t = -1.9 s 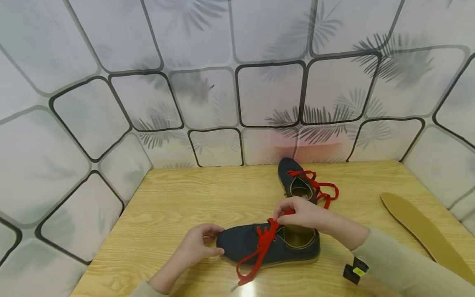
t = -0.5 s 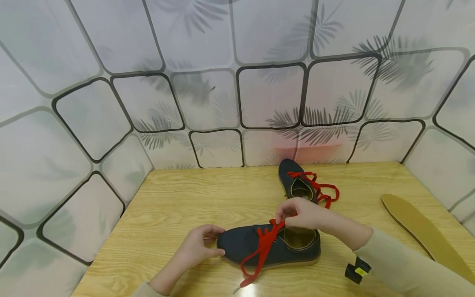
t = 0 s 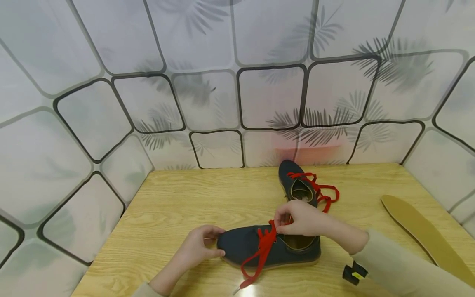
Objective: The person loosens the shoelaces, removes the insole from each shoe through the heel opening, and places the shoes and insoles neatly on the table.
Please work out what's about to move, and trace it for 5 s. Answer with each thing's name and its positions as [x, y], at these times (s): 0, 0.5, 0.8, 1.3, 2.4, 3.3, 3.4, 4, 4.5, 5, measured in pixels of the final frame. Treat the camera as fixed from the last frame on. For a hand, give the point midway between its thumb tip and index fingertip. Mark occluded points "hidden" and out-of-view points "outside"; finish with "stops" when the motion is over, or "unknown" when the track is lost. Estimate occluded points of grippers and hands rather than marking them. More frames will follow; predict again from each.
right hand: [277, 230] [280, 225] [282, 215] [277, 226] [278, 224] [277, 222] [276, 226] [281, 219] [283, 211] [276, 227]

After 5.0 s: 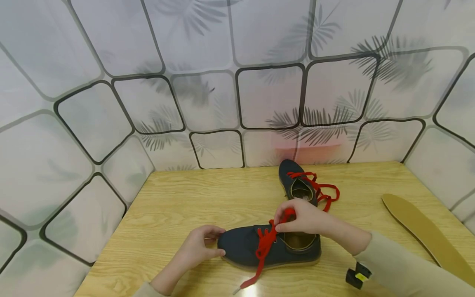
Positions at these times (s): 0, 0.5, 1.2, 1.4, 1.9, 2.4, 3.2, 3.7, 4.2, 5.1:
right hand: [276, 227] [278, 229] [283, 214] [285, 211] [279, 225] [279, 224] [283, 210] [277, 225] [280, 221] [280, 215]

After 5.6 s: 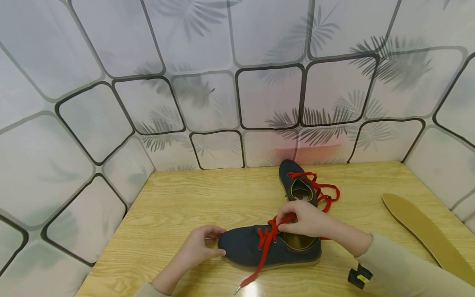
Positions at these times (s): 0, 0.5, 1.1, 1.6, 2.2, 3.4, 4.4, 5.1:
right hand: [277, 228] [279, 220] [282, 213] [279, 210] [283, 199] [272, 234] stops

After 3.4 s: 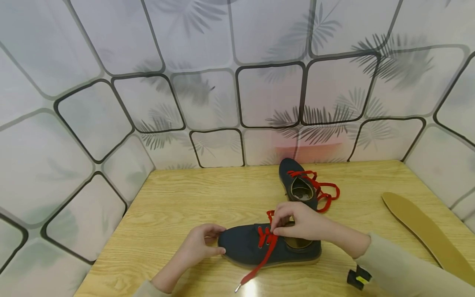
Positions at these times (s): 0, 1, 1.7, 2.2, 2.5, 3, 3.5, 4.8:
right hand: [272, 232] [275, 230] [274, 231] [277, 230] [277, 228] [274, 222] [275, 226] [278, 228]

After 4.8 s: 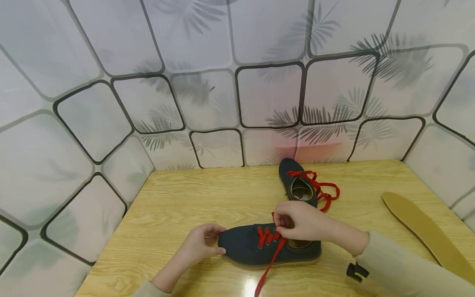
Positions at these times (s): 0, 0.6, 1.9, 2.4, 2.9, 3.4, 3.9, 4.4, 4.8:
right hand: [278, 229] [276, 220] [277, 222] [279, 216] [276, 220] [277, 224] [278, 217] [277, 218] [281, 224]

